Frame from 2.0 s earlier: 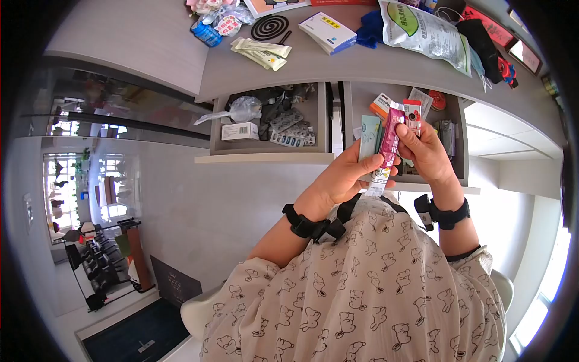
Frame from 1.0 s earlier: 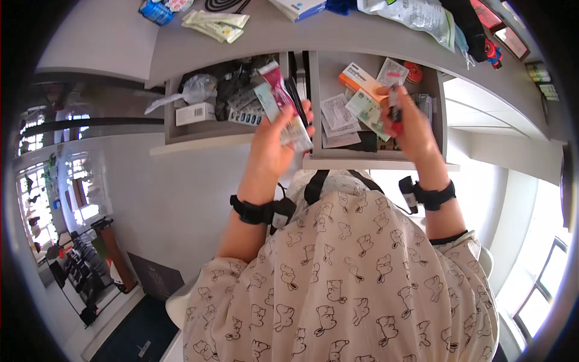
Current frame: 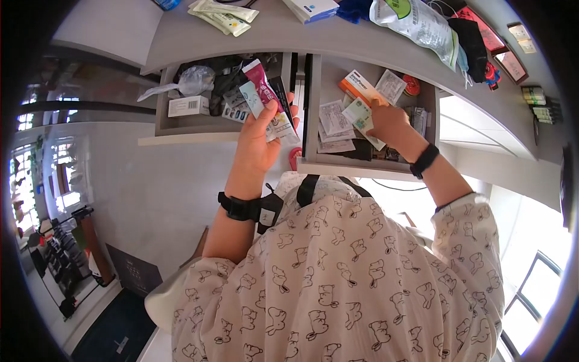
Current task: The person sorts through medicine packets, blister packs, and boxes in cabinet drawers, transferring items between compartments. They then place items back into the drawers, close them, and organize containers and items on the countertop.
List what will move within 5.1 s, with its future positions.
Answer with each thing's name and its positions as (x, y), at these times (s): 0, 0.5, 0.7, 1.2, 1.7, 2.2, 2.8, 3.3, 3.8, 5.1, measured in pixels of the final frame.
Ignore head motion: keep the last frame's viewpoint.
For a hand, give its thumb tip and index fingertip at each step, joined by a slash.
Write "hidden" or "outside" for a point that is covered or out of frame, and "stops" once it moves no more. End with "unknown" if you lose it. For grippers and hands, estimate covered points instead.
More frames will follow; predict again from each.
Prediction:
bunch of magenta, pale blue and black stick sachets: (269, 101) (266, 100) (266, 104) (269, 103) (270, 103) (268, 103) (280, 112) (274, 109) (267, 93) (269, 106)
orange and white ImmPower box: (363, 90) (363, 85) (363, 89) (373, 88) (373, 92) (370, 91) (364, 92) (369, 99) (371, 71) (371, 71)
green banknote: (364, 122) (369, 110) (371, 113) (380, 115) (385, 121) (384, 121) (373, 123) (384, 135) (410, 108) hidden
purple and white medicine sachet: (334, 118) (334, 118) (334, 118) (334, 118) (334, 118) (334, 118) (334, 118) (334, 118) (334, 118) (357, 100)
purple and white medicine sachet: (336, 131) (336, 131) (336, 131) (336, 131) (336, 131) (336, 131) (336, 131) (336, 131) (336, 131) (366, 116)
left hand: (270, 103)/(278, 95) (271, 107)/(278, 97) (272, 110)/(280, 100) (274, 109)/(280, 98) (275, 109)/(283, 99) (274, 110)/(281, 99) (288, 117)/(293, 105) (283, 115)/(287, 99) (277, 94)/(275, 82) (278, 107)/(273, 94)
right hand: (372, 135)/(377, 106) (384, 107)/(382, 79) (385, 103)/(382, 75) (385, 117)/(395, 76) (386, 122)/(400, 79) (384, 121)/(397, 78) (381, 117)/(389, 81) (384, 127)/(392, 89) (408, 111)/(399, 107) (371, 95)/(363, 94)

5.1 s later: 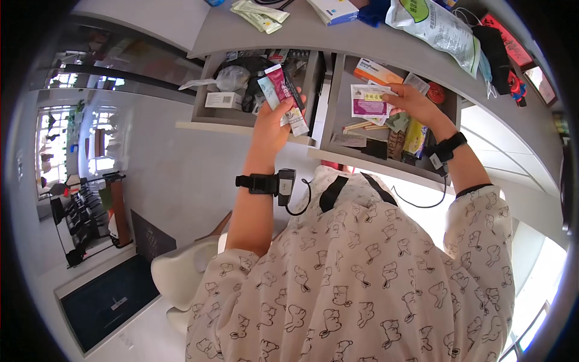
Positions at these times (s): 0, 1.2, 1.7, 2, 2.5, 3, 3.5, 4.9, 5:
bunch of magenta, pale blue and black stick sachets: (284, 98) (287, 96) (353, 88) (365, 94) (319, 86) (354, 104) (351, 101) (291, 91) (312, 85)
purple and white medicine sachet: (370, 100) (378, 99) (391, 102) (399, 111) (361, 92) (376, 127) (380, 125) (325, 99) (342, 99)
purple and white medicine sachet: (375, 116) (387, 123) (393, 131) (402, 138) (411, 106) (412, 132) (395, 118) (327, 94) (344, 95)
purple and white medicine sachet: (349, 140) (349, 140) hidden hidden hidden hidden hidden (386, 102) (390, 100)
left hand: (291, 99)/(290, 88) (295, 99)/(295, 88) (365, 101)/(362, 85) (382, 103)/(377, 85) (340, 84)/(335, 75) (369, 112)/(367, 100) (369, 109)/(366, 93) (303, 91)/(300, 84) (324, 92)/(320, 87)
right hand: (383, 97)/(378, 97) (400, 93)/(388, 99) (416, 98)/(399, 104) (420, 104)/(406, 107) (435, 104)/(418, 103) (408, 121)/(408, 107) (390, 111)/(385, 79) (399, 95)/(394, 97) (399, 92)/(395, 93)

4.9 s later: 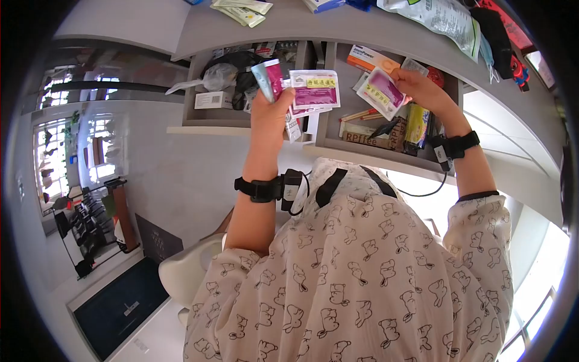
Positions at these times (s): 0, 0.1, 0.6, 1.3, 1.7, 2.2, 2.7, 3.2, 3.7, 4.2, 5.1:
bunch of magenta, pale blue and black stick sachets: (276, 89) (298, 80) (340, 62) (289, 69) (285, 68) (316, 68) (322, 63) (308, 77) (335, 87) (359, 93) (304, 85)
purple and white medicine sachet: (314, 94) (332, 92) (369, 66) (318, 62) (313, 60) (336, 73) (341, 70) stops
purple and white medicine sachet: (315, 89) (334, 88) (370, 67) (324, 67) (321, 64) (343, 78) (348, 82) (348, 82) hidden hidden hidden
purple and white medicine sachet: (382, 92) (386, 89) (371, 71) (324, 69) (321, 67) (343, 82) (345, 87) (345, 87) hidden hidden hidden
black tea packet: (371, 131) (371, 131) (371, 131) (383, 98) (371, 137) (417, 104) (405, 108) (407, 106) (411, 103) (386, 104) (331, 99)
brown coffee stick packet: (397, 132) (397, 132) (397, 132) (397, 132) (397, 132) (397, 132) (397, 132) (389, 119) (376, 101) (359, 90) (329, 74)
brown coffee stick packet: (365, 139) (365, 139) (365, 139) (365, 139) hidden hidden hidden hidden (374, 118) (353, 98) (314, 66)
bunch of red and wooden pencils: (362, 115) (362, 115) (362, 115) (362, 115) (362, 115) (362, 115) (362, 115) (362, 115) (362, 115) (373, 111) (389, 106)
left hand: (289, 88)/(286, 81) (312, 87)/(307, 81) (357, 64)/(348, 62) (305, 68)/(300, 62) (302, 65)/(298, 59) (328, 74)/(321, 72) (334, 65)/(328, 63) (320, 78)/(319, 75) (347, 90)/(346, 86) (377, 93)/(375, 81) (319, 76)/(323, 70)
right hand: (395, 84)/(390, 86) (395, 81)/(390, 82) (372, 65)/(376, 57) (379, 106)/(378, 88) (374, 143)/(367, 122) (401, 97)/(399, 98) (397, 118)/(408, 119) (397, 116)/(399, 105) (385, 102)/(385, 100) (370, 97)/(376, 85) (388, 130)/(386, 123)

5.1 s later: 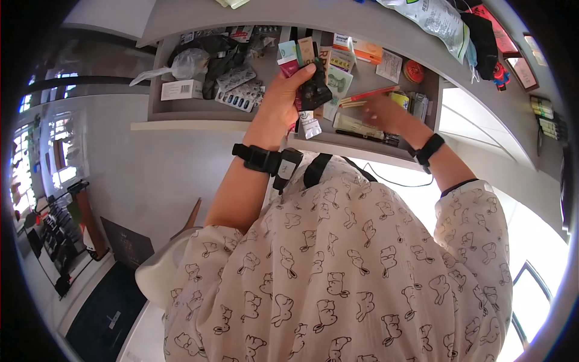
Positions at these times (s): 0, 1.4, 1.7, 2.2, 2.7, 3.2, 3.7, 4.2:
bunch of magenta, pale blue and black stick sachets: (293, 74) (297, 72) (303, 83) (300, 78) (305, 77) (305, 70) (248, 59) (243, 60)
black tea packet: (314, 89) (319, 99) (322, 97) (333, 95) (328, 97) (317, 105) (293, 80) (280, 89)
brown coffee stick packet: (322, 65) (333, 75) (331, 70) (331, 68) (322, 65) (327, 64) hidden hidden
brown coffee stick packet: (308, 56) (308, 82) (296, 84) (301, 75) (316, 77) (315, 69) (256, 51) (255, 55)
pale yellow granule sachet: (358, 127) (317, 98) (309, 91) (323, 86) (374, 58) (337, 95) (301, 53) (291, 59)
bunch of red and wooden pencils: (368, 96) (360, 99) (357, 107) (380, 50) (383, 43) (357, 143) (358, 100) (356, 95)
left hand: (311, 67)/(313, 60) (313, 80)/(329, 76) (300, 77)/(330, 68) (309, 73)/(331, 64) (321, 76)/(325, 67) (328, 70)/(336, 58) (280, 44)/(272, 29) (268, 50)/(264, 40)
right hand: (367, 120)/(365, 113) (373, 103)/(369, 90) (374, 107)/(363, 97) (369, 68)/(370, 65) (368, 65)/(370, 66) (364, 101)/(335, 78) (372, 106)/(364, 92) (379, 105)/(372, 90)

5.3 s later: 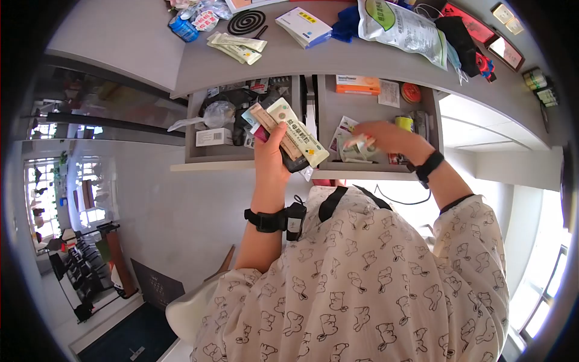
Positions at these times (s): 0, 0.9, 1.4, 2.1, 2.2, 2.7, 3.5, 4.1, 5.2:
bunch of magenta, pale blue and black stick sachets: (261, 129) (196, 167) (211, 149) (213, 71) (219, 69) (239, 121) (402, 90) (370, 74) (377, 91)
green banknote: (359, 148) (351, 127) stops
black tea packet: (291, 152) (228, 174) (245, 154) (228, 74) (232, 78) (250, 132) (405, 111) (376, 93) (384, 116)
brown coffee stick packet: hidden hidden hidden hidden hidden (243, 109) (399, 70) (370, 60) (378, 79)
brown coffee stick packet: (275, 130) (208, 162) (224, 144) (223, 79) (223, 69) (236, 117) (400, 77) (368, 68) (376, 88)
pale yellow granule sachet: (298, 132) (225, 153) (241, 136) (257, 45) stops
bunch of red and wooden pencils: (360, 140) (437, 105) (429, 117) (466, 110) (474, 127) (476, 136) (467, 144) (541, 174) (483, 152)
grey drawer with gloves box and tape: hidden hidden hidden (481, 112) (481, 112) (481, 112) (481, 131) (481, 167) (481, 167)
left hand: (283, 124)/(277, 115) (207, 154)/(201, 150) (225, 136)/(217, 130) (235, 88)/(226, 57) (241, 87)/(227, 59) (238, 115)/(233, 102) (408, 68)/(389, 57) (375, 60)/(366, 51) (383, 82)/(374, 70)
right hand: (373, 141)/(356, 133) (432, 116)/(426, 118) (428, 132)/(425, 133) (456, 119)/(445, 121) (471, 116)/(459, 114) (476, 127)/(472, 125) (463, 139)/(464, 134) (542, 174)/(538, 171) (484, 160)/(479, 152)

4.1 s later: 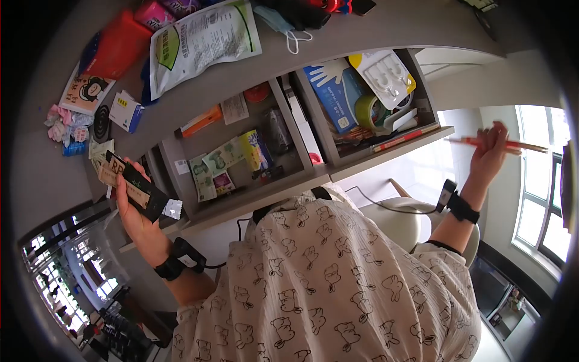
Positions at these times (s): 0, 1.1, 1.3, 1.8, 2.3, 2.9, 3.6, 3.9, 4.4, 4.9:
bunch of magenta, pale blue and black stick sachets: (131, 188) (143, 201) (144, 207) (145, 204) (147, 206) (144, 218) (137, 222) (145, 222) (146, 234) (147, 231)
black tea packet: (147, 197) (165, 213) (165, 216) (164, 212) (168, 214) (164, 219) (154, 229) (160, 230) (160, 242) (162, 239)
brown coffee stick packet: (124, 175) (137, 189) (137, 193) (138, 189) (140, 190) (139, 205) (137, 213) (146, 211) (145, 223) (146, 220)
brown coffee stick packet: (125, 186) (139, 201) (138, 206) (140, 201) (143, 202) (143, 214) (139, 222) (148, 220) (148, 233) (149, 229)
bunch of red and wooden pencils: (496, 145) (371, 135) (373, 118) (379, 137) (375, 116) (345, 144) (345, 144) (345, 144) hidden hidden
yellow and blue can: (254, 152) (254, 152) (254, 152) (254, 152) (254, 152) (254, 152) (210, 153) (204, 151) (188, 169) (188, 169)
left hand: (122, 179)/(122, 160) (136, 195)/(135, 175) (135, 199)/(135, 180) (136, 195)/(136, 177) (139, 196)/(139, 177) (137, 208)/(139, 197) (135, 217)/(138, 206) (145, 217)/(150, 206) (145, 229)/(150, 218) (146, 226)/(152, 216)
right hand: (502, 128)/(493, 123) (391, 130)/(381, 122) (379, 117)/(371, 107) (387, 138)/(378, 120) (389, 117)/(399, 108) (375, 125)/(376, 119) (230, 152)/(217, 128) (245, 146)/(228, 130) (244, 150)/(240, 148) (252, 154)/(248, 154)

